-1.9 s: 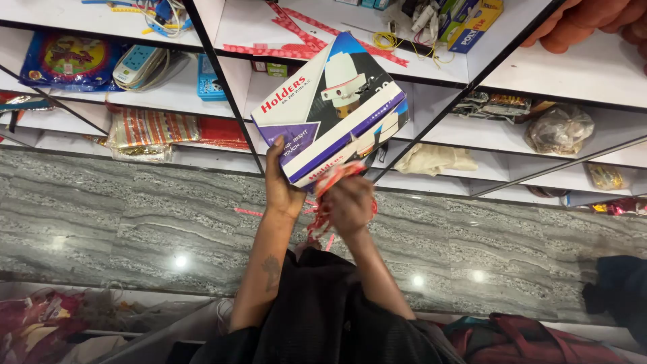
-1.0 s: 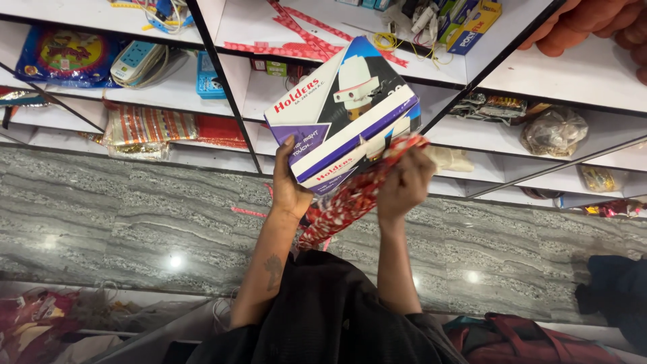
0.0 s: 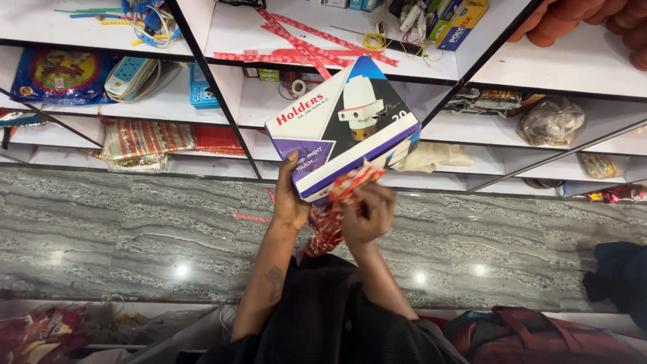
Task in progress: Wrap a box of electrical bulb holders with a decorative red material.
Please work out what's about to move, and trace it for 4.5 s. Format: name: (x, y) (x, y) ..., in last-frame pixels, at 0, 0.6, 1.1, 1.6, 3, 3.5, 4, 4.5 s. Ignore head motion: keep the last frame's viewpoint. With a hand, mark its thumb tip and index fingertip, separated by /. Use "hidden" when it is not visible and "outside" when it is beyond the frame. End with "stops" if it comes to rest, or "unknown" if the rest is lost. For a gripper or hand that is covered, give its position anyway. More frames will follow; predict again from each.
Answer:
purple and white Holders box: (344, 129) (344, 133) (323, 140) (338, 149) (354, 155) (348, 167) (342, 146) (328, 141)
red and white patterned cloth: (336, 205) (351, 185) (351, 204) (362, 200) (373, 187) (385, 185) (361, 175) (345, 195)
left hand: (291, 155)/(312, 150) (291, 159)/(314, 153) (306, 175)/(268, 143) (323, 193)/(289, 152) (330, 209)/(297, 165) (327, 237)/(289, 179) (331, 205)/(278, 164) (318, 197)/(274, 153)
right hand: (355, 193)/(356, 192) (352, 194)/(352, 187) (381, 169)/(375, 153) (388, 166)/(377, 151) (389, 180)/(380, 172) (407, 164)/(405, 151) (367, 182)/(357, 180) (358, 171)/(349, 162)

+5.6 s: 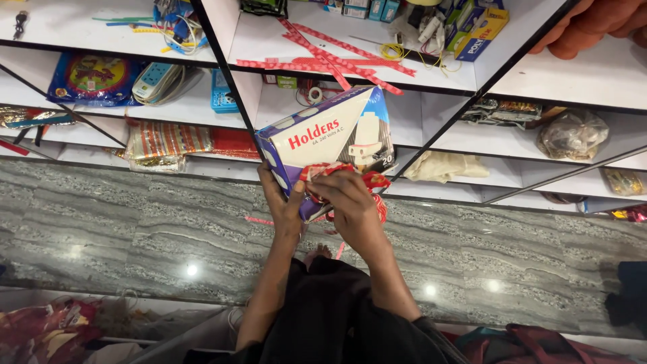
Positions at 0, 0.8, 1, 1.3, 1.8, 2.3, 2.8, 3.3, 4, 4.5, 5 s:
purple and white Holders box: (326, 145) (330, 155) (334, 150) (334, 162) (353, 170) (362, 139) (305, 158) (315, 181) (322, 183) stops
red and white patterned cloth: (354, 182) (367, 215) (384, 193) (387, 198) (375, 233) (371, 215) (395, 197) (360, 191) (374, 135) (377, 130) (366, 161)
left hand: (301, 182)/(275, 155) (310, 190)/(281, 161) (313, 188)/(286, 157) (303, 191)/(277, 155) (309, 173)/(301, 146) (330, 202)/(304, 158) (275, 184)/(289, 169) (285, 191)/(305, 169) (289, 189)/(305, 175) (296, 187)/(309, 175) (291, 187)/(306, 184)
right hand: (334, 199)/(313, 183) (394, 168)/(381, 154) (346, 198)/(330, 181) (414, 164)/(407, 143) (398, 166)/(397, 156) (416, 166)/(405, 149) (434, 184)/(430, 148) (375, 199)/(366, 195) (384, 176)/(370, 143) (389, 165)/(378, 134) (386, 184)/(369, 165)

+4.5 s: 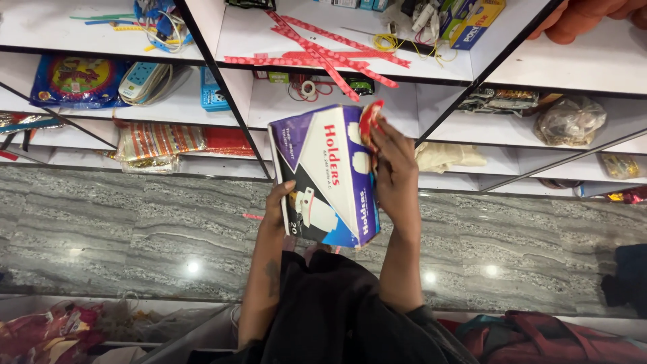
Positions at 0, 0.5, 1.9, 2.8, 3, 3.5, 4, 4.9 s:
purple and white Holders box: (323, 176) (319, 175) (307, 163) (332, 180) (322, 169) (303, 149) (305, 141) (309, 140)
red and white patterned cloth: (370, 123) (360, 155) (372, 229) (391, 145) (372, 169) (369, 198) (368, 190) (325, 212)
left hand: (291, 184)/(303, 170) (285, 183)/(301, 180) (272, 176)/(293, 166) (302, 187)/(305, 161) (293, 178)/(296, 159) (278, 166)/(289, 156) (273, 157)/(286, 148) (271, 155)/(294, 142)
right hand: (384, 159)/(371, 128) (382, 178)/(364, 160) (399, 220)/(382, 223) (398, 168)/(393, 138) (392, 185)/(374, 160) (394, 199)/(366, 181) (399, 166)/(398, 150) (317, 221)/(314, 215)

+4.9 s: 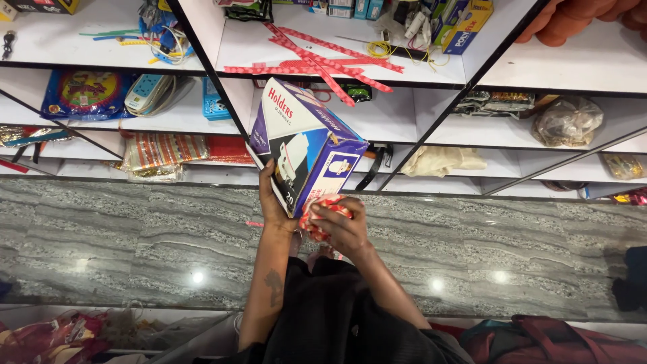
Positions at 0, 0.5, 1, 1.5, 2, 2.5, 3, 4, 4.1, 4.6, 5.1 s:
purple and white Holders box: (306, 147) (314, 147) (313, 159) (338, 172) (336, 176) (331, 172) (339, 181) (335, 171) (337, 175) (334, 188) (313, 155)
red and white patterned cloth: (323, 216) (334, 204) (379, 194) (383, 176) (374, 218) (390, 196) (393, 207) (360, 234) (361, 238) (383, 226) (374, 204)
left hand: (269, 162)/(292, 148) (276, 161)/(296, 150) (308, 182)/(265, 146) (337, 208)/(324, 167) (330, 214)/(327, 176) (315, 207)/(332, 183) (332, 215)/(321, 177) (296, 175)/(287, 157) (286, 172)/(289, 160) (291, 174)/(279, 156) (265, 167)/(256, 159)
right hand: (315, 225)/(313, 220) (328, 212)/(323, 207) (406, 172)/(410, 154) (401, 184)/(381, 167) (406, 183)/(392, 157) (406, 182)/(395, 153) (411, 173)/(398, 156) (367, 175)/(364, 169) (374, 174)/(367, 170) (386, 168)/(371, 172) (407, 166)/(383, 153)

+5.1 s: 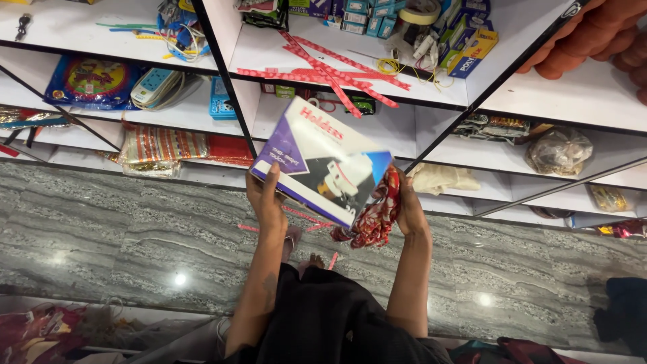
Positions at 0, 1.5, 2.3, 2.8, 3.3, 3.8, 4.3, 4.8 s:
purple and white Holders box: (321, 162) (318, 209) (317, 193) (286, 168) (274, 161) (304, 149) (331, 138) (329, 136)
red and white patterned cloth: (376, 214) (364, 165) (360, 166) (339, 186) (313, 225) (331, 228) (324, 215) (323, 209)
left hand: (274, 169)/(264, 161) (294, 179)/(318, 185) (309, 177)/(330, 179) (302, 176)/(331, 172) (274, 166)/(318, 153) (277, 173)/(316, 163) (286, 167)/(313, 157) (284, 168)/(312, 158)
right hand: (412, 179)/(388, 166) (360, 176)/(361, 165) (357, 159)/(357, 146) (342, 183)/(338, 169) (324, 228)/(316, 212) (346, 211)/(344, 193) (325, 224)/(325, 225) (316, 218)/(313, 212)

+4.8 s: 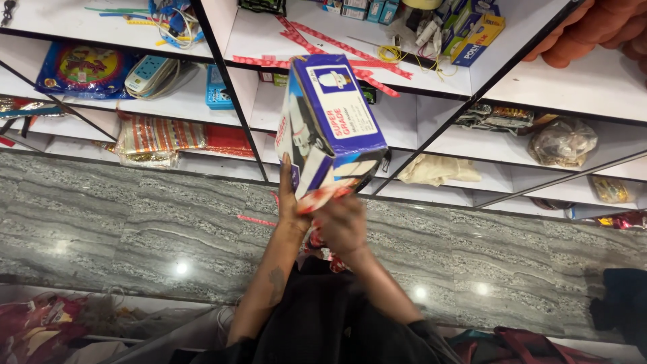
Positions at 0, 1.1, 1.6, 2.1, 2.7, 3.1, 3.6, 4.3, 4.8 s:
purple and white Holders box: (330, 126) (330, 189) (333, 183) (342, 188) (344, 192) (343, 191) (344, 186) (343, 181) (333, 182)
red and white patterned cloth: (323, 202) (399, 185) (408, 191) (397, 211) (373, 239) (364, 206) (374, 227) (367, 209) (378, 223)
left hand: (283, 159)/(312, 149) (292, 182)/(291, 166) (296, 188)/(283, 161) (331, 218)/(292, 163) (333, 222)/(306, 178) (332, 216)/(311, 172) (331, 213)/(303, 171) (327, 203)/(301, 170) (315, 203)/(292, 164)
right hand: (316, 211)/(313, 205) (417, 183)/(409, 167) (421, 184)/(415, 169) (421, 195)/(411, 171) (419, 183)/(412, 156) (380, 214)/(365, 188) (407, 192)/(393, 168) (392, 209)/(377, 177) (409, 178)/(403, 154)

